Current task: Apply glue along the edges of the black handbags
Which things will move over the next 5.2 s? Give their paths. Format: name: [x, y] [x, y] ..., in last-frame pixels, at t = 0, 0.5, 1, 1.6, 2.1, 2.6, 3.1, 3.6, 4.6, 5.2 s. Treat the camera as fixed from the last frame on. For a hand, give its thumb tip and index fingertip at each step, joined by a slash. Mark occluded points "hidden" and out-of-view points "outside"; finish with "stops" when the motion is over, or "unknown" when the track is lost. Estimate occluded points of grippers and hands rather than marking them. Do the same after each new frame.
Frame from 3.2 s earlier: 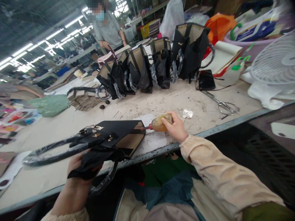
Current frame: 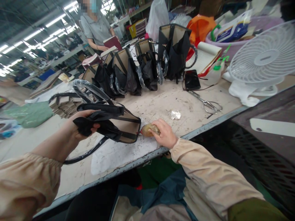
glue bottle with red nozzle: [149, 131] [149, 133] [150, 131] [154, 125] [156, 122] [153, 126] [149, 132] [155, 123] stops
right hand: [149, 131]/[150, 127] [148, 133]/[149, 129] [151, 129]/[151, 125] [154, 122]/[156, 119] [157, 118]/[158, 115] [154, 121]/[156, 118] [150, 126]/[151, 123] [156, 121]/[157, 117] stops

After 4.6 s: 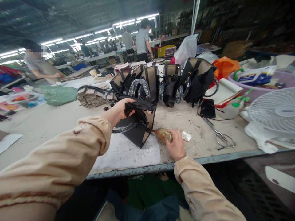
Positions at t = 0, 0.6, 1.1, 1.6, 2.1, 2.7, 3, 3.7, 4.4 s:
glue bottle with red nozzle: [164, 135] [164, 136] [164, 135] [165, 131] [165, 132] [173, 124] [168, 127] [175, 122] [174, 122]
right hand: [166, 135]/[167, 132] [166, 134]/[168, 130] [166, 135]/[166, 132] [171, 136]/[168, 129] [168, 132]/[168, 129] [173, 126]/[176, 122] [172, 128]/[173, 125] [178, 123]/[182, 120] [177, 122]/[181, 119]

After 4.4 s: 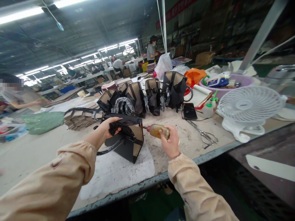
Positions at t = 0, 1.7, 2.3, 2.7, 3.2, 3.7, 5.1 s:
glue bottle with red nozzle: [159, 131] [162, 127] stops
right hand: [161, 131]/[163, 128] [165, 124]/[167, 123] stops

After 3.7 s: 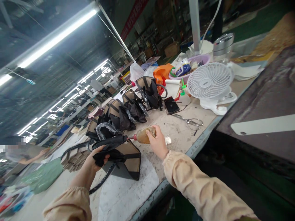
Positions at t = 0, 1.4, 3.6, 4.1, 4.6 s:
black handbag with tan sides: [121, 158] [121, 158] [71, 220] outside outside
glue bottle with red nozzle: [146, 136] [146, 136] [167, 144] [160, 150] [158, 151]
left hand: [106, 147]/[107, 148] [107, 148]/[107, 149] outside/[98, 219] outside outside
right hand: [148, 131]/[150, 129] [148, 130]/[151, 128] [170, 142]/[166, 144] [161, 146]/[160, 147] [160, 146]/[158, 147]

